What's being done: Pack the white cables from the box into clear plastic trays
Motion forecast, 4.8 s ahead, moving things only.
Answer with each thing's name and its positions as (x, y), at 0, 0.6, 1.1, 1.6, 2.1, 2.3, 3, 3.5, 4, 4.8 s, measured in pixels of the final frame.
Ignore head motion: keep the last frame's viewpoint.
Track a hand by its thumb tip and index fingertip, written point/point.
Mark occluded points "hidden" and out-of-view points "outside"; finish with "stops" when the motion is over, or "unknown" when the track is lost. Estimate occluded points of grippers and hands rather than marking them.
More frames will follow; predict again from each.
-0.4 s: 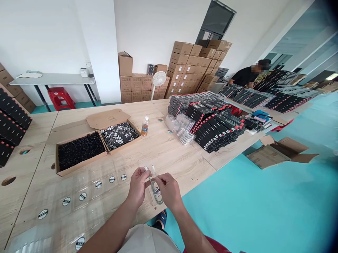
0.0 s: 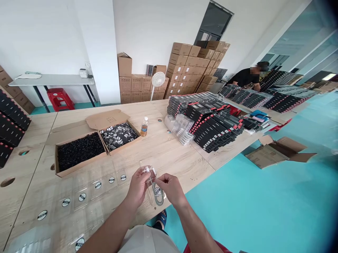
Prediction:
clear plastic tray: (154, 187) (153, 187) (153, 183) (150, 184) (152, 192) (151, 190) (151, 188) (153, 189) (153, 189) (167, 165)
coiled white cable: (157, 190) (155, 187) (155, 185) (151, 185) (153, 195) (152, 194) (152, 189) (153, 191) (154, 191) (168, 167)
left hand: (152, 171)/(151, 168) (153, 169)/(151, 170) (149, 166)/(148, 168) (145, 167)/(144, 170) (153, 173)/(151, 174) (152, 172)/(149, 173) (151, 174)/(150, 169) (152, 171)/(152, 169) (153, 169)/(152, 171) (177, 183)/(184, 180)
right hand: (156, 178)/(158, 184) (155, 184)/(155, 183) (163, 184)/(163, 183) (158, 186)/(157, 184) (153, 186)/(154, 185) (153, 186)/(153, 184) (151, 186)/(152, 177) (152, 189)/(153, 179) (153, 190)/(156, 178) (172, 176)/(175, 160)

